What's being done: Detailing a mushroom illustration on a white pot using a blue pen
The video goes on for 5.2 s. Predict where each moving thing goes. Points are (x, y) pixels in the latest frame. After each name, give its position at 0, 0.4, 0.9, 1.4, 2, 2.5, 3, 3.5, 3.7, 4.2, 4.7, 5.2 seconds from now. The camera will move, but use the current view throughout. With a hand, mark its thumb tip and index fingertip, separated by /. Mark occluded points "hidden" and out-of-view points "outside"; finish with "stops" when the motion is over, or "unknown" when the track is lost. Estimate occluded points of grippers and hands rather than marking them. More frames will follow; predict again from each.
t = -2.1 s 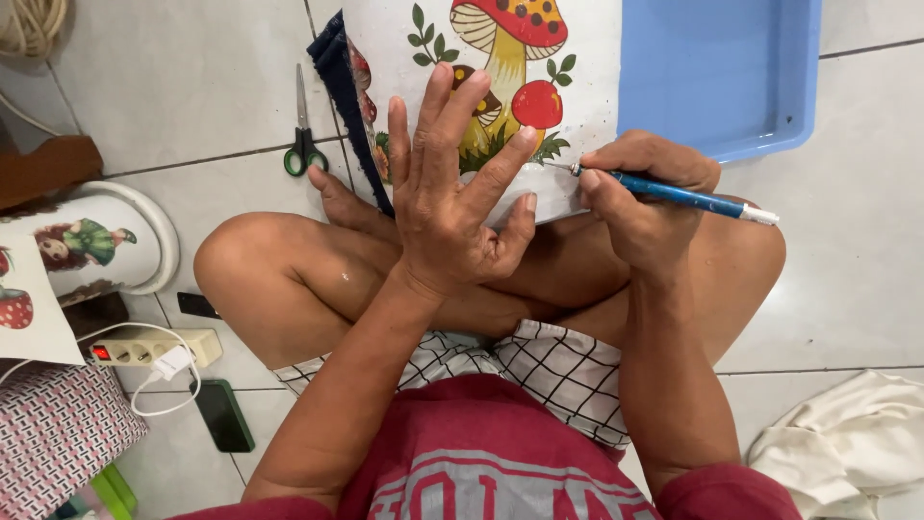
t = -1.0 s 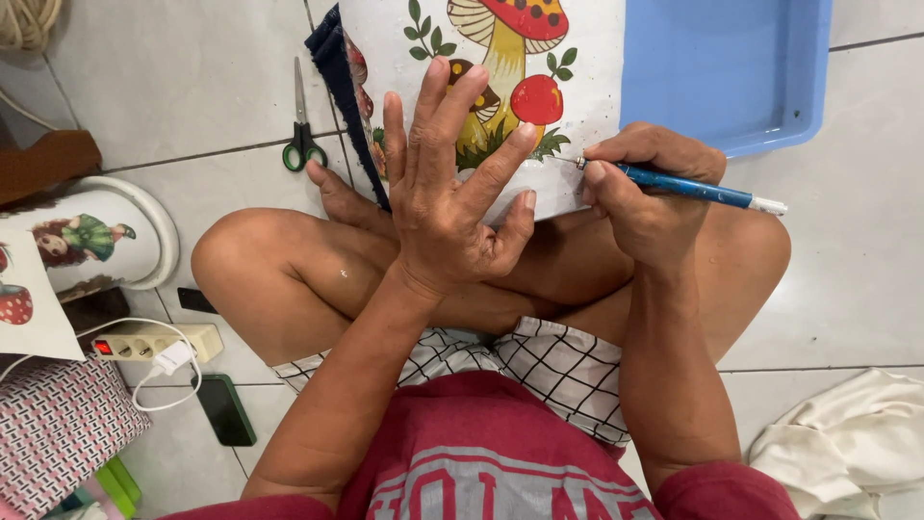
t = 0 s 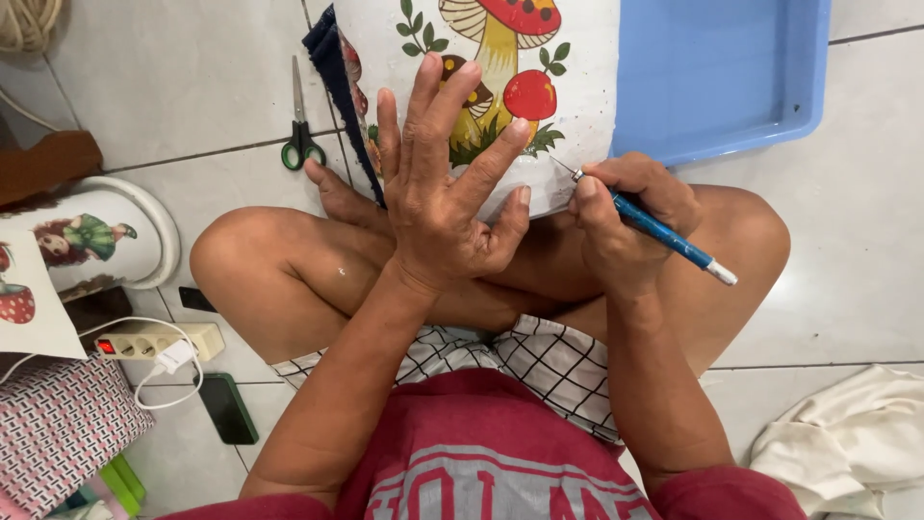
blue pen-style craft knife: (650, 225) (662, 223) (681, 199) (679, 196) (676, 198) (674, 203) (666, 212) (676, 237) (671, 255) (697, 273) (693, 270) (643, 299)
left hand: (530, 178)/(534, 122) (533, 179)/(534, 124) (537, 177)/(559, 157) (542, 185)/(558, 161) (536, 173)/(557, 162) (536, 178)/(531, 151) (539, 190)/(530, 152) (527, 201)/(504, 167) (521, 200)/(483, 146) (551, 202)/(558, 199) (440, 239)/(437, 239) (195, 32)/(251, 63)
right hand: (586, 182)/(590, 177) (587, 182)/(600, 178) (593, 178)/(602, 161) (591, 178)/(596, 164) (589, 181)/(594, 169) (586, 186)/(592, 172) (579, 192)/(587, 177) (606, 192)/(614, 184) (598, 205)/(611, 200) (656, 222)/(659, 218) (645, 209)/(649, 194) (644, 237)/(656, 194)

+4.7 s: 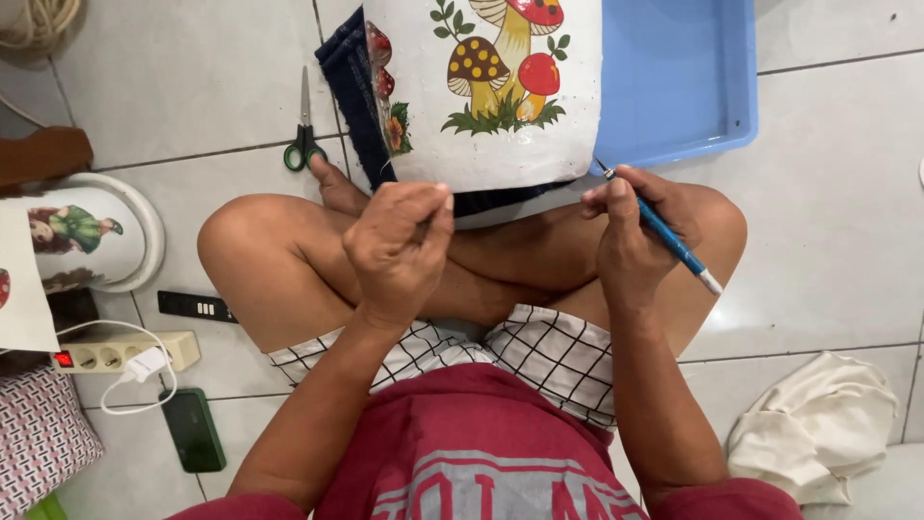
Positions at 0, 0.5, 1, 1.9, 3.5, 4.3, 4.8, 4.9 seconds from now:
blue pen-style craft knife: (661, 231) (623, 253) (656, 222) (645, 206) (636, 215) (619, 187) (639, 158) (654, 166)
white pot with mushroom illustration: (485, 78) (485, 78) (485, 78) (485, 78) (485, 78) (513, 14) (493, 12) (481, 24)
left hand: (452, 196)/(450, 193) outside/(309, 31) (262, 85)/(299, 116) (329, 19)/(329, 16) unknown
right hand: (619, 182)/(621, 171) (621, 199)/(628, 165) (650, 176)/(644, 152) (639, 159)/(631, 139) (638, 173)/(622, 177) (624, 147)/(645, 130) (640, 118)/(663, 81) (658, 156)/(683, 93)

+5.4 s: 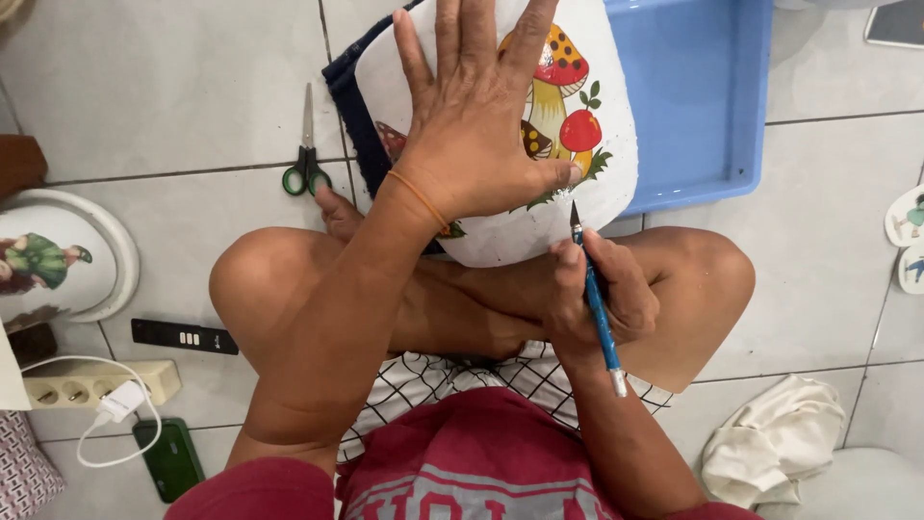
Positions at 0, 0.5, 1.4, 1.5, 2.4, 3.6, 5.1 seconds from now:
blue pen-style craft knife: (596, 300) (588, 296) (576, 294) (575, 294) (572, 297) (626, 284) (620, 284)
white pot with mushroom illustration: (498, 127) (495, 131) (490, 136) (489, 137) (488, 140) stops
left hand: (575, 171)/outside (570, 167)/outside (569, 161)/(537, 19) (569, 162)/(537, 23) (566, 161)/(535, 38) (565, 165)/(540, 48) (566, 165)/(536, 60)
right hand: (577, 250)/(591, 239) (573, 235)/(580, 230) (565, 232)/(572, 228) (565, 231)/(573, 229) (562, 236)/(570, 232) (586, 234)/(597, 232) (582, 233)/(587, 227)

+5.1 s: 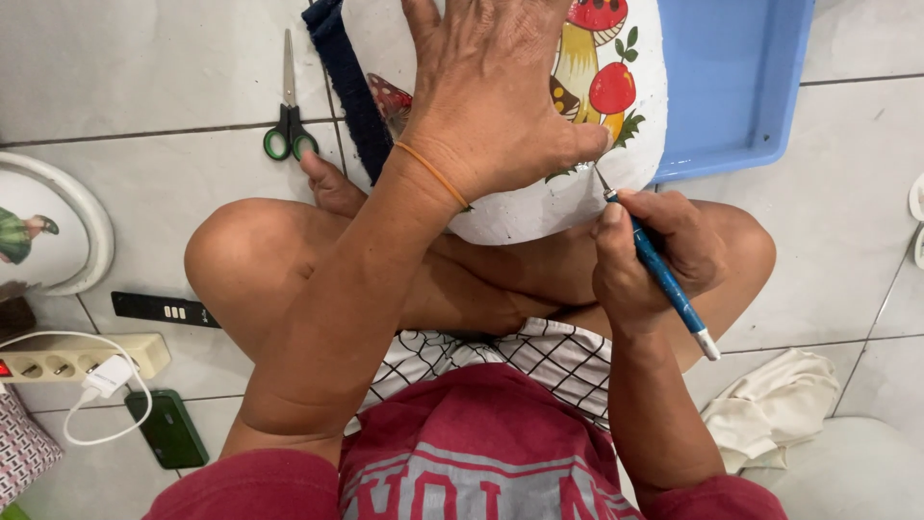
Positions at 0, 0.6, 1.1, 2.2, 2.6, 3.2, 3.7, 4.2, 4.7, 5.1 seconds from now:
blue pen-style craft knife: (658, 267) (681, 260) (653, 272) (607, 266) (605, 262) (591, 260) (590, 262) (760, 247) (779, 177) (778, 126)
white pot with mushroom illustration: (508, 101) (508, 100) (505, 102) (501, 89) (508, 71) (511, 69) (512, 70) (527, 66) (537, 86) (535, 88)
left hand: (600, 126)/outside (599, 123)/outside (608, 112)/outside (609, 112)/outside (617, 128)/outside (620, 135)/outside (620, 136)/outside (630, 136)/outside (588, 168)/outside (592, 166)/outside
right hand: (616, 207)/(624, 200) (625, 206)/(638, 200) (627, 209)/(640, 203) (604, 184)/(615, 197) (607, 182)/(612, 199) (603, 181)/(608, 204) (606, 184)/(609, 202) (682, 211)/(714, 197) (669, 183)/(674, 159) (653, 161)/(660, 145)

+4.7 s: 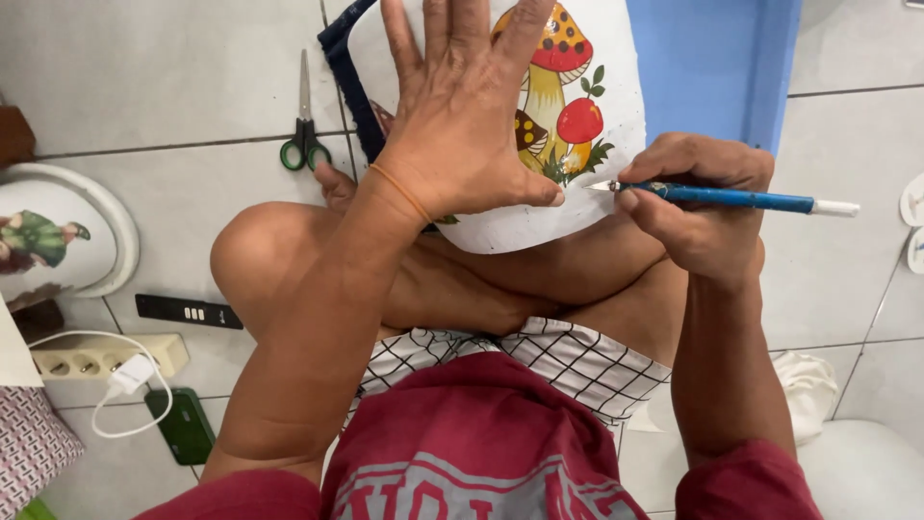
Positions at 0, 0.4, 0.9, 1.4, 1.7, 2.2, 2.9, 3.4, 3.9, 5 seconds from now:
blue pen-style craft knife: (726, 198) (723, 149) (721, 139) (716, 111) (719, 107) (724, 114) (731, 121) (718, 146) (719, 145) (734, 161)
left hand: (555, 185)/outside (558, 184)/outside (554, 182)/outside (553, 177)/(548, 1) (552, 178)/(545, 7) (550, 176)/(548, 11) (553, 181)/(552, 13) stops
right hand: (626, 202)/(629, 179) (609, 181)/(616, 166) (609, 177)/(614, 159) (612, 170)/(611, 149) (615, 163)/(613, 144) (618, 159)/(619, 143) (624, 158)/(628, 146) (633, 160)/(633, 152) (637, 158)/(635, 152) (653, 160)/(649, 158)

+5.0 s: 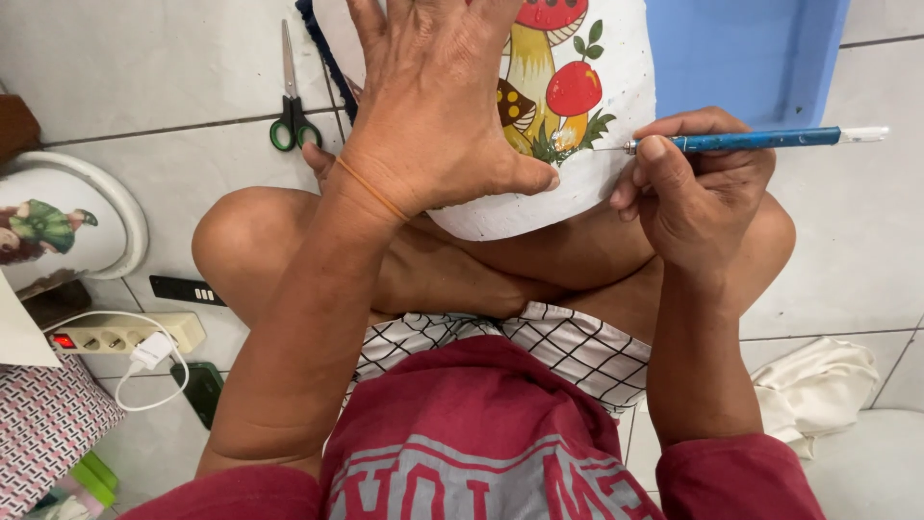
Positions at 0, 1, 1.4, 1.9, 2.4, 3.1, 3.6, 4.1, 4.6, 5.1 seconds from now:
blue pen-style craft knife: (751, 140) (745, 173) (737, 182) (721, 198) (700, 210) (701, 227) (650, 258) (680, 253) (668, 230) (670, 226)
left hand: (546, 164)/outside (543, 106)/outside (543, 105)/outside (539, 104)/(527, 4) (536, 103)/(525, 8) (538, 100)/(521, 8) (532, 126)/(524, 8) (535, 123)/(520, 16) stops
right hand: (654, 141)/(650, 138) (649, 161)/(654, 155) (639, 167)/(644, 160) (619, 183)/(624, 174) (602, 185)/(613, 174) (609, 189)/(623, 185) (580, 208)/(593, 200) (591, 207)/(609, 196) (581, 200)/(590, 180) (577, 195)/(587, 180)

